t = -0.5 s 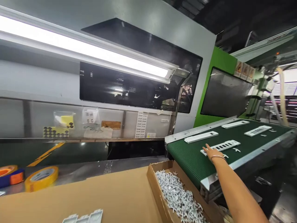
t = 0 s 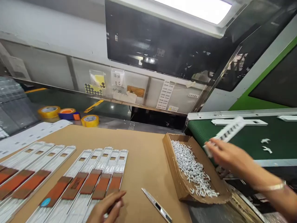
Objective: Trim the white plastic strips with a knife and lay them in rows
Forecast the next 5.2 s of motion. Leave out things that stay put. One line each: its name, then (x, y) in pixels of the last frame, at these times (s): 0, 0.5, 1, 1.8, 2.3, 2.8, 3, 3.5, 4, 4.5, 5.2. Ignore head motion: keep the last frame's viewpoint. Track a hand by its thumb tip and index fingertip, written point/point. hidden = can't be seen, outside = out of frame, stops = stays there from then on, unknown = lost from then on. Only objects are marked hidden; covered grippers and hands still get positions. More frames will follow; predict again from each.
slotted white plastic strip: (225, 136) (129, 209) (134, 213) (135, 207) (136, 207) (135, 205) (136, 206) (135, 206) (135, 205) (135, 209) (135, 209)
utility knife: (157, 205) (157, 205) (157, 194) (147, 192) (147, 192) (149, 189) (149, 184) (145, 169) (145, 163) (150, 189) (148, 191)
right hand: (214, 152)/(205, 147) outside (157, 197)/(156, 198) (146, 192)/(143, 188) (144, 190)/(144, 188) (148, 187)/(146, 186) (148, 184)/(146, 183) (142, 173)/(144, 176) (140, 171)/(144, 173) (148, 188)/(145, 185) (146, 187)/(144, 186)

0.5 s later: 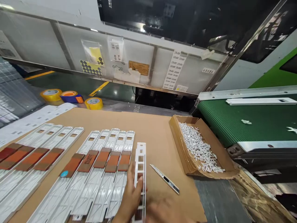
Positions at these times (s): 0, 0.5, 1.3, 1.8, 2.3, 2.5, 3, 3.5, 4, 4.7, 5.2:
slotted white plastic strip: (140, 181) (144, 184) (145, 179) (146, 179) (145, 177) (146, 178) (145, 178) (145, 177) (145, 180) stops
utility knife: (165, 179) (165, 169) (155, 167) (155, 167) (158, 165) (157, 161) (153, 148) (153, 143) (158, 165) stops
left hand: (141, 174)/(134, 163) (139, 195)/(142, 174) (144, 194)/(147, 173) (144, 190)/(148, 176) (146, 186)/(148, 176) (147, 187)/(148, 178) unknown
right hand: (150, 215)/(150, 204) (166, 172)/(165, 172) (154, 167)/(152, 164) (153, 166)/(152, 164) (156, 163)/(154, 162) (157, 161)/(154, 160) (150, 152)/(153, 154) (148, 149)/(152, 151) (156, 164)/(154, 162) (155, 164)/(152, 162) (156, 167)/(153, 162)

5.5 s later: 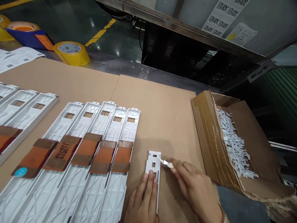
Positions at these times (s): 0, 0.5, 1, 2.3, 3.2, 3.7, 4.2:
slotted white plastic strip: (152, 184) (152, 195) (178, 186) (152, 184) hidden hidden (151, 183)
utility knife: (176, 169) (194, 183) hidden (171, 173) (174, 152) (152, 138) (184, 155)
left hand: (154, 201)/(157, 180) (159, 210)/(165, 196) (160, 222)/(172, 196) (146, 204)/(154, 189) unknown
right hand: (176, 168)/(168, 161) (194, 185)/(184, 173) unknown

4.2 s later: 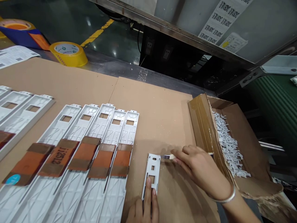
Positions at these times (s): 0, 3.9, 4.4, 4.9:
utility knife: (182, 157) (198, 212) (177, 172) (195, 218)
long white strip with square hole: hidden (151, 190) outside outside
left hand: (144, 201)/(154, 191) outside/(179, 207) unknown
right hand: (175, 157)/(173, 155) outside (175, 174)/(177, 168) (193, 219)/(182, 209)

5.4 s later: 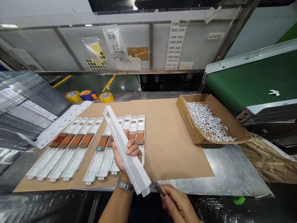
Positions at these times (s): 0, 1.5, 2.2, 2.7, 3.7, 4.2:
utility knife: (162, 192) (161, 200) (183, 185) (178, 178) (182, 176) (178, 180)
long white strip with square hole: (126, 151) (131, 152) (123, 144) (120, 147) (126, 148) (122, 148)
left hand: (116, 141)/(127, 131) (121, 142)/(133, 133) (135, 144)/(135, 141) (138, 149)/(133, 144) (138, 148)/(135, 148) (138, 149)/(134, 149)
right hand: (165, 196)/(158, 195) (159, 195)/(167, 212) (182, 188)/(176, 175) (177, 184)/(175, 170) (183, 181)/(180, 168) (178, 187)/(177, 172)

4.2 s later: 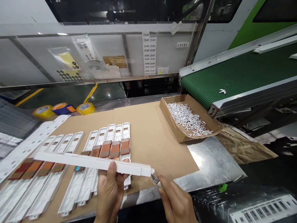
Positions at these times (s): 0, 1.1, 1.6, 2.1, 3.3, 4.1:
utility knife: (159, 183) (159, 186) (170, 176) (169, 162) (143, 195) (143, 195)
long white strip with square hole: (97, 163) (97, 163) (99, 165) (145, 178) (110, 155) (110, 155)
left hand: (115, 160)/(113, 160) (116, 161)/(115, 161) (112, 163)/(113, 161) (143, 173)/(143, 164) (106, 157)/(116, 147) (107, 157)/(116, 147)
right hand: (161, 191)/(158, 175) (164, 193)/(159, 177) (171, 181)/(168, 168) (163, 147)/(164, 151) (142, 195)/(148, 209) (142, 196)/(147, 210)

